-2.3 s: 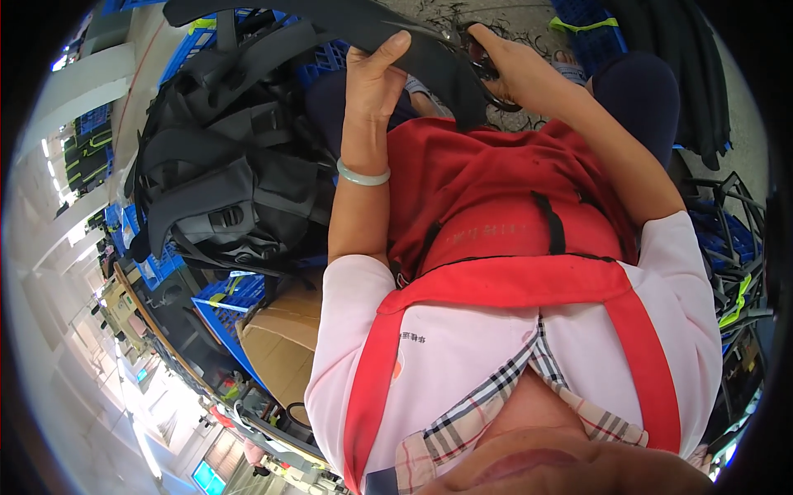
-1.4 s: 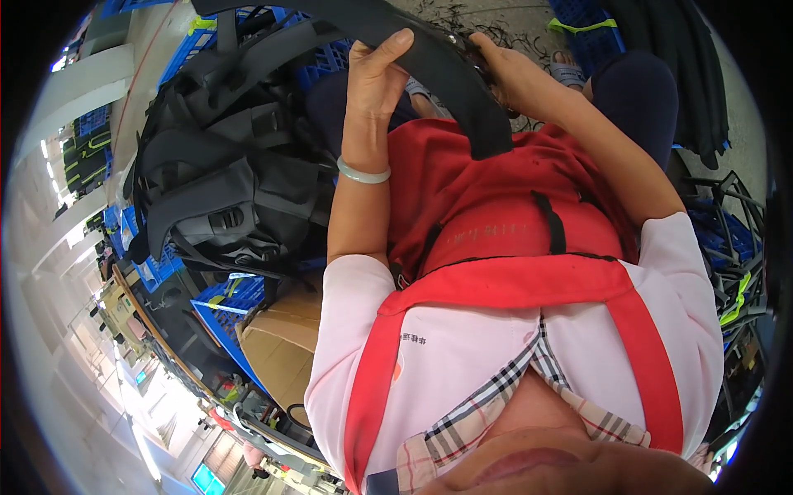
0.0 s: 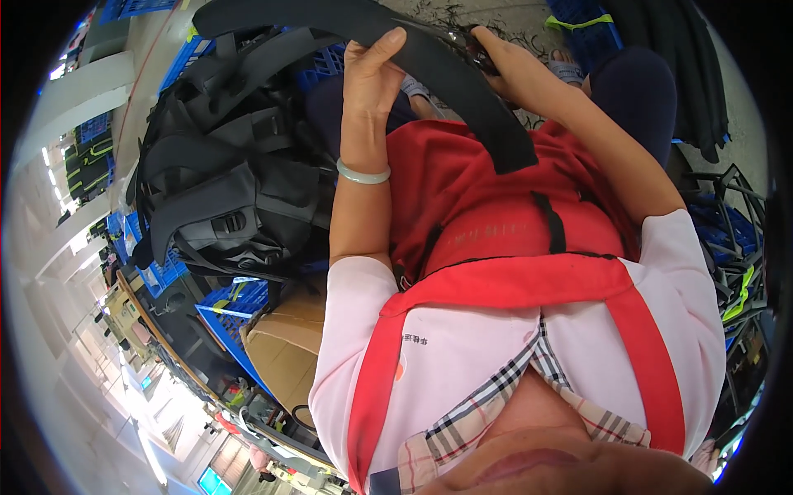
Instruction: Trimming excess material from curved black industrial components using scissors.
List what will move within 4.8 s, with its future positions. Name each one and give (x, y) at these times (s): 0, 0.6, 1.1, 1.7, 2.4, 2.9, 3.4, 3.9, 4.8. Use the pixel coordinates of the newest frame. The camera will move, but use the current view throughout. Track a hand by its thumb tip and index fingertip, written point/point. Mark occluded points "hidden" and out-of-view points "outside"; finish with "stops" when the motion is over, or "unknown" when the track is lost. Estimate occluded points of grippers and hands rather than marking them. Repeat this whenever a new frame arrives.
curved black padded strap: (387, 25) (394, 29) (384, 25) (398, 39) (404, 39) (405, 41) (379, 33) (378, 37) (402, 44)
black-handled scissors: (463, 45) (471, 50) (461, 44) (462, 52) (460, 42) (467, 51) (463, 50) (477, 31) (463, 52)
left hand: (399, 36)/(388, 23) (403, 42)/(397, 25) (401, 37)/(391, 25) (388, 37)/(382, 17) (398, 37)/(386, 18) (399, 37)/(392, 19) (360, 27)/(360, 6) (370, 29)/(359, 19) (392, 37)/(388, 18)
right hand: (476, 71)/(474, 41) (480, 72)/(478, 46) (477, 74)/(474, 37) (478, 84)/(468, 43) (475, 79)/(466, 31) (482, 77)/(470, 35) (478, 73)/(476, 53) (487, 72)/(485, 29) (460, 85)/(468, 51)

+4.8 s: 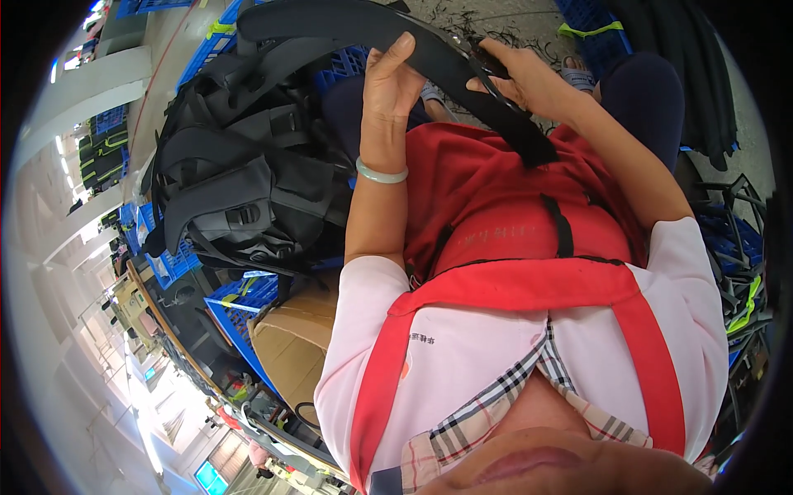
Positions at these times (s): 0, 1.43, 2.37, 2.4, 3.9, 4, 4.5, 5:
curved black padded strap: (416, 47) (415, 53) (421, 46) (422, 49) (401, 33) (396, 30) (411, 33) (414, 35)
left hand: (407, 41)/(403, 22) (410, 45)/(396, 29) (416, 46)/(406, 27) (415, 45)/(404, 26) (410, 42)/(400, 24) (407, 45)/(397, 25) (418, 45)/(409, 28) (421, 48)/(413, 29)

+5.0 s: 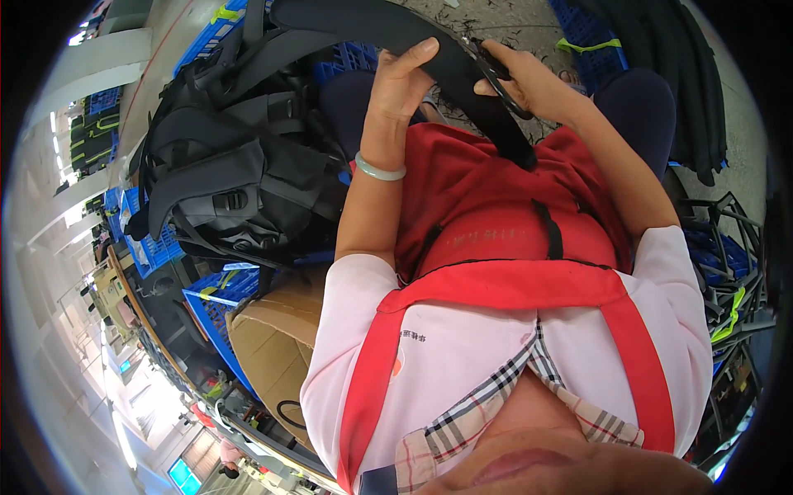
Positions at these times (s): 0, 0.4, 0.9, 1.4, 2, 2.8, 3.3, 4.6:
curved black padded strap: (421, 32) (417, 11) (508, 59) (498, 81) (504, 96) (523, 125) (534, 143) (569, 175)
black-handled scissors: (481, 57) (489, 35) (544, 14) (528, 32) (542, 59) (594, 112) (618, 131) (654, 159)
left hand: (427, 45)/(421, 27) (441, 28)/(432, 14) (503, 78)/(493, 69) (479, 38)/(490, 32) (520, 63)/(522, 43) (536, 95)/(541, 73) (557, 121)/(562, 105) (592, 172)/(596, 162)
right hand: (474, 83)/(487, 64) (479, 68)/(495, 49) (513, 23)/(522, 26) (503, 43)/(509, 48) (518, 78)/(522, 58) (589, 170)/(601, 114) (613, 184)/(626, 137) (654, 204)/(672, 161)

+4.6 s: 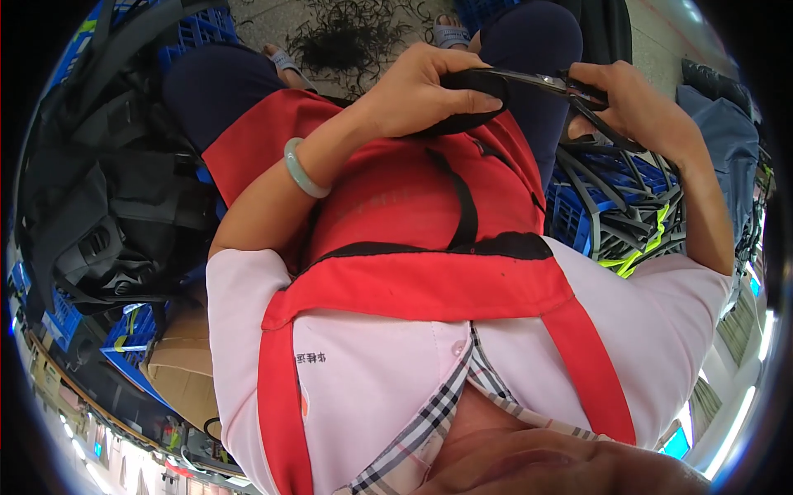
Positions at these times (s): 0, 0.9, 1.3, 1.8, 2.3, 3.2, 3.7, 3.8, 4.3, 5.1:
curved black padded strap: (461, 114) (473, 120) (449, 103) outside outside outside outside outside outside outside
black-handled scissors: (565, 87) (551, 71) (532, 27) (584, 4) (437, 22) (432, 44) (417, 41) stops
left hand: (490, 107)/(494, 95) (498, 120)/(498, 106) (473, 92)/(477, 52) (435, 63)/(427, 80) outside (364, 15)/outside (356, 6)/outside (361, 6)/outside outside (349, 8)/outside
right hand: (570, 133)/(587, 89) (583, 90)/(579, 57) (534, 67)/(549, 55) outside (430, 55)/(438, 42) (420, 84)/(441, 62) (407, 87)/(431, 45) (403, 86)/(428, 46) (408, 89)/(430, 45) (406, 91)/(423, 54)

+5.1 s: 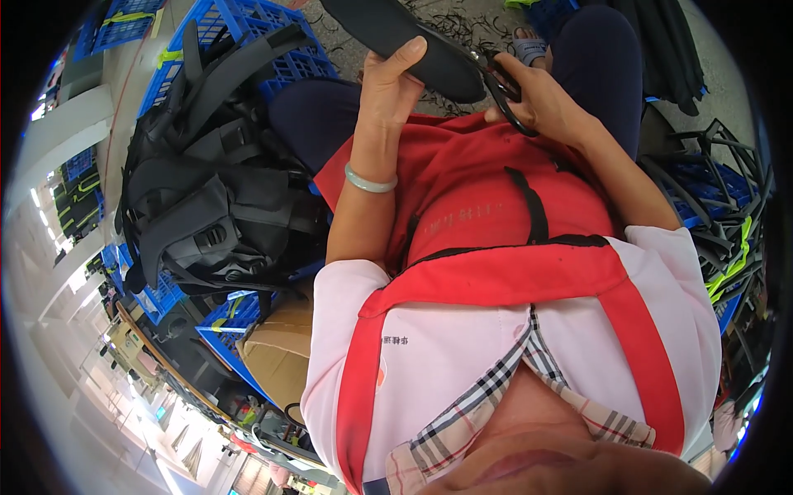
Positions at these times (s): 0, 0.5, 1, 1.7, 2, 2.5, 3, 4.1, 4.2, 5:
black-handled scissors: (486, 67) (488, 68) (474, 54) (472, 57) (468, 52) stops
left hand: (420, 45)/(411, 22) (423, 47)/(414, 23) (411, 42)/(402, 20) (409, 46)/(400, 21) (406, 45)/(399, 21) (396, 44)/(400, 24) (404, 39)/(396, 19) (398, 34)/(390, 17) (401, 35)/(392, 19) (411, 43)/(402, 21)
right hand: (486, 116)/(498, 77) (482, 103)/(499, 81) (488, 91)/(488, 53) (487, 92)/(485, 60) (484, 91)/(479, 53) (479, 88)/(476, 63) (477, 89)/(473, 47) (473, 77)/(477, 52) (474, 78)/(476, 46) (475, 86)/(472, 48)

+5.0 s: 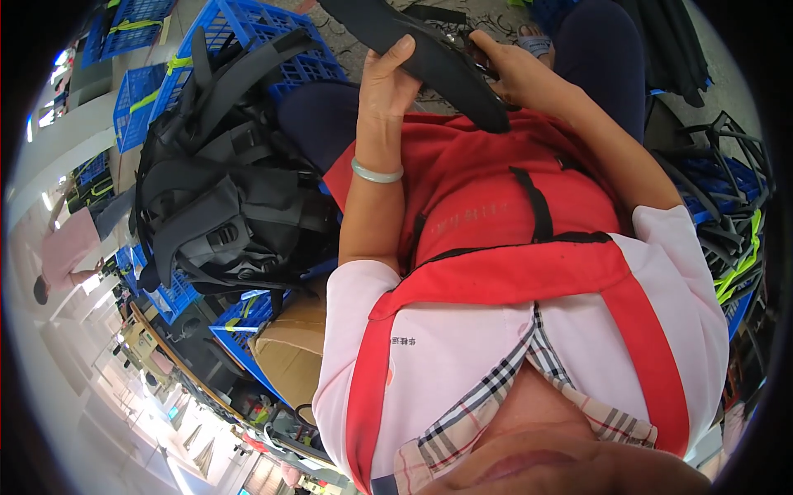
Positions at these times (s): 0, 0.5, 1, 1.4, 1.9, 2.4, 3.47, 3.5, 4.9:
curved black padded strap: (396, 32) (383, 31) (392, 33) (387, 33) (394, 34) (426, 65) (405, 63) (405, 63) (414, 64)
left hand: (411, 44)/(402, 23) (393, 40)/(381, 25) (406, 43)/(395, 21) (403, 43)/(390, 24) (409, 45)/(400, 27) (372, 37)/(389, 12) (394, 54)/(378, 34) (394, 55)/(379, 35) (390, 49)/(386, 28)
right hand: (478, 84)/(473, 47) (487, 85)/(479, 47) (472, 73)/(468, 46) (486, 85)/(478, 45) (469, 74)/(466, 48) (476, 81)/(487, 56) (489, 86)/(476, 55) (489, 85)/(476, 55) (488, 76)/(482, 49)

